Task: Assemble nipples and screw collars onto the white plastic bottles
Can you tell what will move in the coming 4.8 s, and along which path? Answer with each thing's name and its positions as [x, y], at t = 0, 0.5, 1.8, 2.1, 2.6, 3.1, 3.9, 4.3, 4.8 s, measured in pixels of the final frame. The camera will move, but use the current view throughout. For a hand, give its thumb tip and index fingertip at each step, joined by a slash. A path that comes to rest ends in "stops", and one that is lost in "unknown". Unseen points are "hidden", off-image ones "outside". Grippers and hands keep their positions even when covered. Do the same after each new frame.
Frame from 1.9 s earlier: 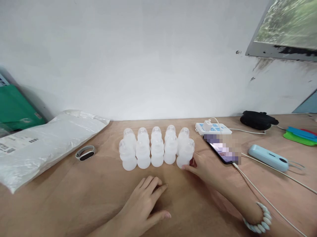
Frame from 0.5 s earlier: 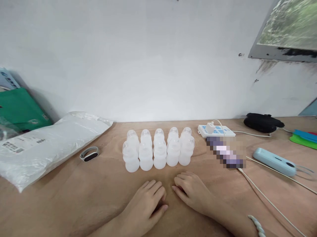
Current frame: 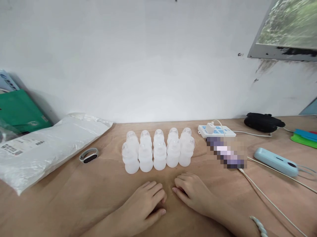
white plastic baby bottle: [131, 162] [131, 162] [127, 164] [141, 191] [155, 196] [157, 196] [146, 199] [155, 200] [158, 206]
clear dome bottle cap: [127, 149] [127, 149] [125, 152] [144, 186] [180, 189] [181, 188] [206, 169] [203, 170] [203, 170]
translucent screw collar: [128, 155] [128, 155] [126, 159] [143, 188] [169, 190] [172, 190] [165, 187] [171, 192] [174, 201]
clear silicone nipple: hidden hidden hidden hidden [177, 188] [179, 188] [173, 181] [179, 187] [183, 200]
left hand: [162, 210]/[161, 211] [160, 211]/[160, 211] [135, 161]/[124, 157] [147, 186]/[147, 172] [160, 202]/[166, 181] [161, 203]/[166, 180] [150, 209]/[164, 185] [162, 220]/[164, 186] [164, 229]/[168, 198]
right hand: [175, 188]/[180, 195] [175, 188]/[179, 195] [175, 188]/[175, 195] [173, 186]/[175, 192] [173, 202]/[173, 189] [174, 192]/[179, 186] [206, 173]/[204, 166] [183, 190]/[179, 176] [170, 217]/[173, 205]

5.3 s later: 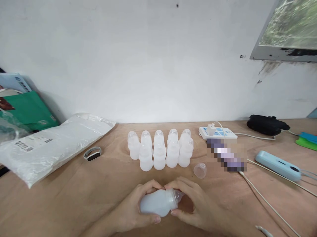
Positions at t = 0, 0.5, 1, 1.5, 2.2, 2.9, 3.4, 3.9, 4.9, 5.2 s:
white plastic baby bottle: [154, 203] [155, 204] [155, 203] [144, 187] [132, 160] stops
translucent screw collar: [171, 199] [171, 200] [173, 198] [177, 184] [175, 187] [166, 205] [167, 220] [168, 212] [187, 202] [190, 208]
clear silicone nipple: [179, 196] [180, 197] [181, 195] [184, 183] [181, 185] [172, 204] [177, 214] [174, 203] [157, 229] [157, 231]
left hand: [161, 226]/[165, 195] [161, 225]/[165, 196] [162, 224]/[165, 193] [145, 200]/[147, 176] [137, 162]/[125, 154] [168, 203]/[169, 213] [175, 215]/[162, 223] [170, 208]/[161, 217] [148, 221]/[151, 221] [129, 158]/[127, 151]
right hand: [170, 213]/[163, 193] [171, 209]/[169, 195] [173, 212]/[166, 187] [179, 191]/[174, 179] [177, 194]/[170, 182] [170, 219]/[164, 207] outside/[166, 216] [169, 231]/[165, 203] [188, 211]/[182, 201] [185, 227]/[187, 201]

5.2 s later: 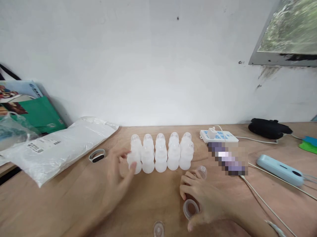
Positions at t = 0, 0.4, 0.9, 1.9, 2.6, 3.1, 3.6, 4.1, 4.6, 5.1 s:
white plastic baby bottle: [136, 145] [136, 145] [148, 184] [162, 213] [121, 214] [146, 196] [152, 203] [155, 211] [153, 216] [150, 207]
clear dome bottle cap: [135, 138] [134, 136] [142, 162] [196, 187] [209, 157] [202, 171] [199, 170] stops
translucent screw collar: [136, 143] [135, 142] [144, 168] [184, 193] [144, 177] [163, 181] [172, 198] [177, 209] [177, 214] [174, 203]
clear silicone nipple: hidden hidden hidden [194, 187] [149, 168] [170, 175] [181, 196] [186, 208] [185, 212] [181, 204]
left hand: [133, 160]/[131, 153] [141, 139]/[137, 138] [145, 169]/[145, 154] outside/[168, 222] [132, 209]/[147, 196] [154, 201]/[156, 183] [161, 207]/[158, 189] [166, 224]/[162, 199] [165, 233]/[162, 203] [161, 221]/[158, 197]
right hand: [186, 229]/[188, 204] [179, 200]/[187, 192] [186, 180]/[189, 186] [180, 188]/[184, 193] [205, 155]/[211, 159] [199, 171]/[202, 169] [181, 211]/[175, 189] [174, 220]/[177, 211] [175, 234]/[170, 196] [175, 218]/[170, 196]

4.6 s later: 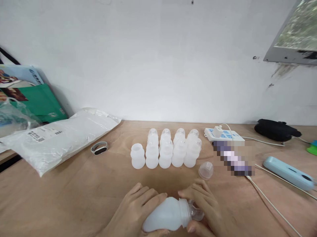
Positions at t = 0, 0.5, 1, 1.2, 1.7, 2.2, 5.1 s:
white plastic baby bottle: [163, 215] [160, 205] [152, 188] [136, 169] [135, 163] [137, 159] [140, 157]
translucent screw collar: [185, 213] [181, 201] [192, 197] [191, 194] [192, 192] [191, 191] [175, 225]
clear silicone nipple: [194, 211] [188, 203] [199, 198] [198, 196] [199, 194] [199, 193] [181, 227]
left hand: [171, 231]/[167, 200] [167, 218]/[164, 193] [153, 197]/[153, 184] [139, 170]/[136, 160] [142, 167]/[129, 161] [138, 165]/[125, 171] [178, 236]/outside
right hand: [183, 233]/[178, 194] [183, 217]/[177, 193] [203, 201]/[192, 196] [199, 199]/[192, 192] [202, 197]/[192, 188] [200, 197]/[190, 187] unknown

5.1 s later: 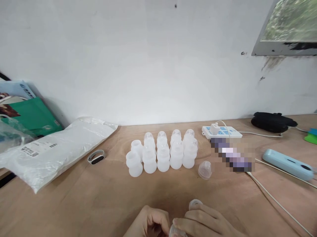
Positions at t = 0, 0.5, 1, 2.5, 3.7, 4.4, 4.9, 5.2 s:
white plastic baby bottle: [150, 162] [150, 162] [150, 162] [150, 162] [179, 204] [178, 210] [167, 227] [175, 216]
clear dome bottle cap: [149, 149] [149, 149] [149, 149] [149, 149] [203, 199] [208, 201] [216, 222] [214, 216]
translucent screw collar: [177, 232] [177, 233] hidden [201, 219] stops
translucent screw collar: [149, 155] [149, 155] [149, 155] [149, 155] [193, 201] [196, 206] [199, 222] [197, 213]
clear silicone nipple: [181, 234] [180, 235] [153, 208] [153, 236] stops
clear silicone nipple: hidden hidden hidden hidden [202, 199] [206, 201] [212, 222] [211, 215]
left hand: outside outside [154, 206]/[142, 216] [145, 175]/[147, 168] [193, 222]/[199, 204] outside/[189, 224] [183, 234]/[186, 225] outside/[182, 216]

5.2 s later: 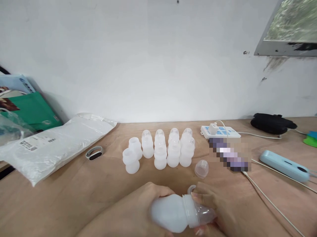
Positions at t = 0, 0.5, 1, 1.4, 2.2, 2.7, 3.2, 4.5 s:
white plastic baby bottle: [169, 213] [177, 195] [154, 172] [159, 180] [170, 200] [167, 195] [169, 197] [147, 173]
clear dome bottle cap: [206, 213] [205, 192] [221, 161] [204, 167] stops
translucent screw collar: [190, 211] [191, 193] [166, 163] [172, 173] [187, 196] [183, 191] [185, 193] [187, 185]
clear silicone nipple: [203, 213] [202, 193] [173, 159] [179, 167] [196, 194] [191, 189] [193, 191] [195, 183]
left hand: outside/[176, 213] [166, 190]/[180, 179] [160, 181]/[161, 163] [164, 191]/[167, 169] [166, 208]/[179, 188] [171, 209]/[177, 192] [171, 212]/[177, 190] [147, 181]/[141, 182]
right hand: [198, 232]/[188, 199] [195, 184]/[194, 192] [218, 159]/[216, 161] [201, 167]/[200, 163] [186, 209]/[181, 193] [190, 200]/[184, 181] [188, 199]/[181, 178] [190, 191]/[185, 179]

